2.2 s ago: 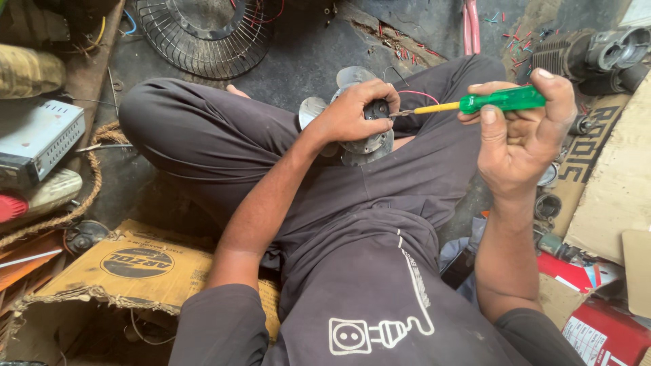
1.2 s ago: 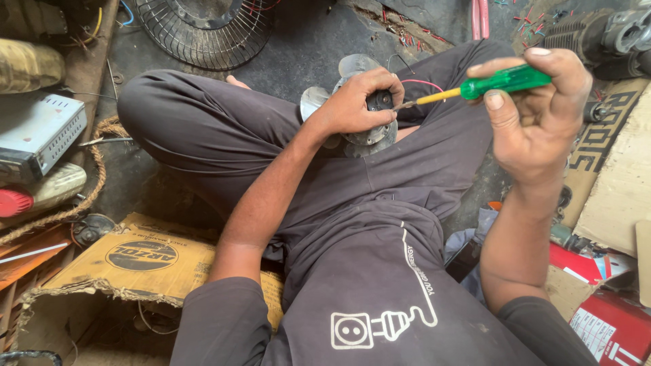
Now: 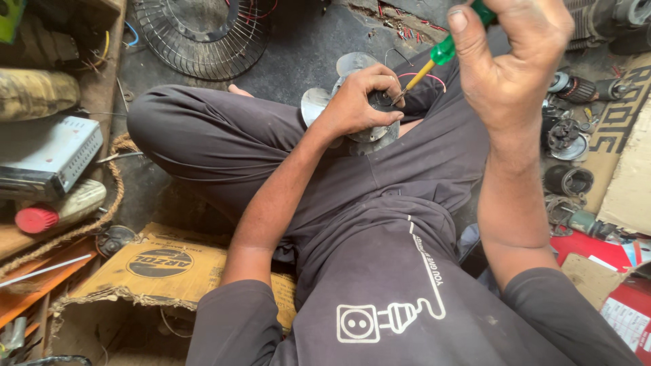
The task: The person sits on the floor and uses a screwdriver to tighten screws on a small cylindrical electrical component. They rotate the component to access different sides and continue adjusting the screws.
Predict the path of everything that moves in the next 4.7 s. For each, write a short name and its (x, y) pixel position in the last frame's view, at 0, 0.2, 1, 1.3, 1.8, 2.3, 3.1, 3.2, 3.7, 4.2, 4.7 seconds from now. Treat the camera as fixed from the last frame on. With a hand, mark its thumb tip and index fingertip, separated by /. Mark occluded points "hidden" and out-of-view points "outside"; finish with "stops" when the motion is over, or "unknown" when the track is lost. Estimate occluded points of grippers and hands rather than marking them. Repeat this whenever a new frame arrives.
green-handled screwdriver with yellow shaft: (444, 51) (433, 48) (496, 51) (479, 47) (454, 40) (450, 20) (459, 13) (452, 18) (450, 29) (488, 34) (423, 94)
left hand: (398, 118)/(392, 104) (395, 124)/(396, 92) (392, 114)/(390, 87) (392, 113)/(391, 86) (393, 110)/(393, 86) (395, 106)/(394, 84) (387, 94)/(395, 78) (387, 94)/(394, 79) (384, 92)/(391, 81) (387, 93)/(390, 81) (379, 94)/(384, 84)
right hand: (459, 17)/(471, 9) (462, 21)/(472, 30) (559, 8)/outside (529, 13)/outside outside outside outside outside outside (463, 20)/(460, 23) (400, 87)/(400, 75)

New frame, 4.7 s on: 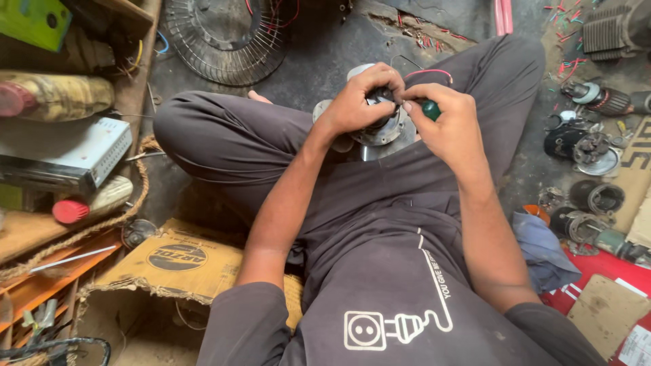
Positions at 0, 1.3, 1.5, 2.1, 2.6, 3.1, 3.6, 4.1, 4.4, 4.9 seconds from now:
green-handled screwdriver with yellow shaft: (430, 111) (414, 106) (414, 101) (417, 90) (418, 98) (423, 99) (423, 101) (435, 136) (432, 135) (430, 138)
left hand: (388, 108)/(393, 99) (385, 101)/(398, 81) (385, 98)/(398, 79) (389, 101)/(398, 69) (392, 104)/(399, 67) (388, 110)/(398, 69) (390, 112)/(401, 71) (396, 122)/(399, 79) (398, 121)/(397, 79) (399, 120)/(393, 89)
right hand: (407, 103)/(407, 91) (398, 100)/(400, 91) (397, 98)/(400, 87) (395, 89)/(399, 82) (397, 101)/(398, 94) (399, 106)/(399, 99) (398, 109)/(398, 104) (399, 109)/(397, 106) (400, 107)/(401, 105) (398, 110)/(402, 107)

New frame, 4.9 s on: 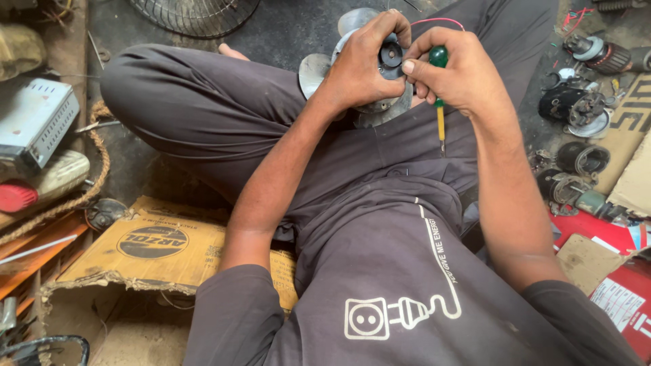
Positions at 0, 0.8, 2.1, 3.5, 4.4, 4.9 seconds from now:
green-handled screwdriver with yellow shaft: (439, 99) (480, 82) (522, 50) (510, 21) (490, 4) (494, 2)
left hand: (405, 78)/(400, 41) (400, 79)/(401, 58) (404, 85)/(404, 64) stops
right hand: (405, 66)/(409, 63) (494, 46)/(495, 26) (612, 21)/(627, 15) outside outside outside

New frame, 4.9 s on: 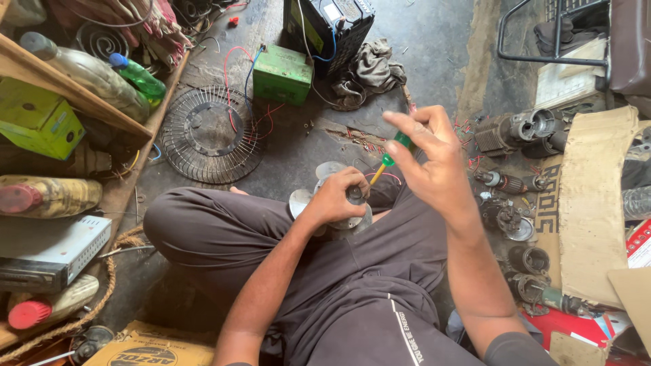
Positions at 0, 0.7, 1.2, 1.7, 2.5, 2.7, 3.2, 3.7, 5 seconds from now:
green-handled screwdriver with yellow shaft: (390, 159) (392, 160) (392, 152) (391, 158) (392, 166) (394, 160) (398, 162) (408, 163) (434, 166)
right hand: (396, 143)/(391, 117) (395, 143)/(396, 118) (400, 134)/(400, 114) (407, 139)/(399, 118) (408, 154)/(407, 148) (409, 146)/(410, 145) (417, 148)/(425, 145) (422, 140)/(423, 142) (453, 169)/(484, 141)

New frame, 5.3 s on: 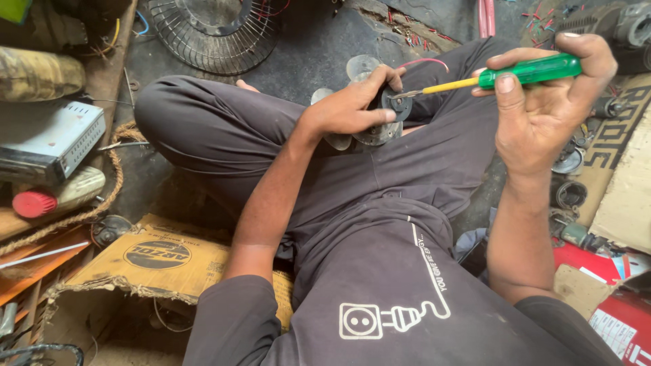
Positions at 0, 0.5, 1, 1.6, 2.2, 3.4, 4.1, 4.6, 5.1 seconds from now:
green-handled screwdriver with yellow shaft: (488, 78) (484, 81) (468, 86) (471, 72) (477, 67) (480, 71) (483, 71) (487, 75) (483, 76)
left hand: (389, 119)/(397, 86) (386, 103)/(396, 88) (384, 100)/(395, 88) (393, 130)/(391, 86) (397, 133)/(391, 81) (399, 139)/(397, 70) (401, 137)/(400, 70) (401, 134)/(404, 74) (401, 134)/(403, 75)
right hand: (505, 81)/(559, 54) (499, 83)/(553, 62) (493, 92)/(531, 59) (503, 57)/(531, 23) (502, 73)/(569, 15) (503, 69)/(564, 3) (514, 71)/(554, 13) (511, 64)/(553, 29) (501, 66)/(542, 26)

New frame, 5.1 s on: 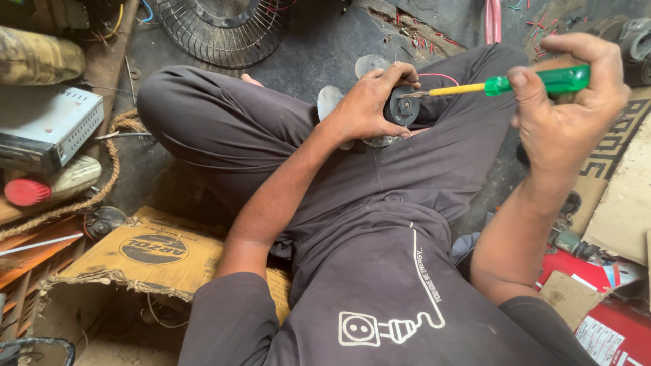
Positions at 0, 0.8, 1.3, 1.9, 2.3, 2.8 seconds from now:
green-handled screwdriver with yellow shaft: (495, 85) (497, 77) (494, 91) (492, 85) (469, 63) (451, 45)
small cylindrical motor with grey fan blades: (387, 105) (387, 105) (387, 102) (385, 103) (371, 87) (330, 29)
left hand: (407, 138)/(413, 79) (408, 135)/(413, 78) (406, 131)/(413, 75) (406, 133)/(412, 76) (380, 66)/(358, 30) (307, 33)/(321, 31)
right hand: (514, 76)/(558, 39) (533, 68)/(575, 22) (522, 82)/(540, 55) (515, 82)/(550, 50) (568, 66)/(607, 52) (457, 57)/(466, 47)

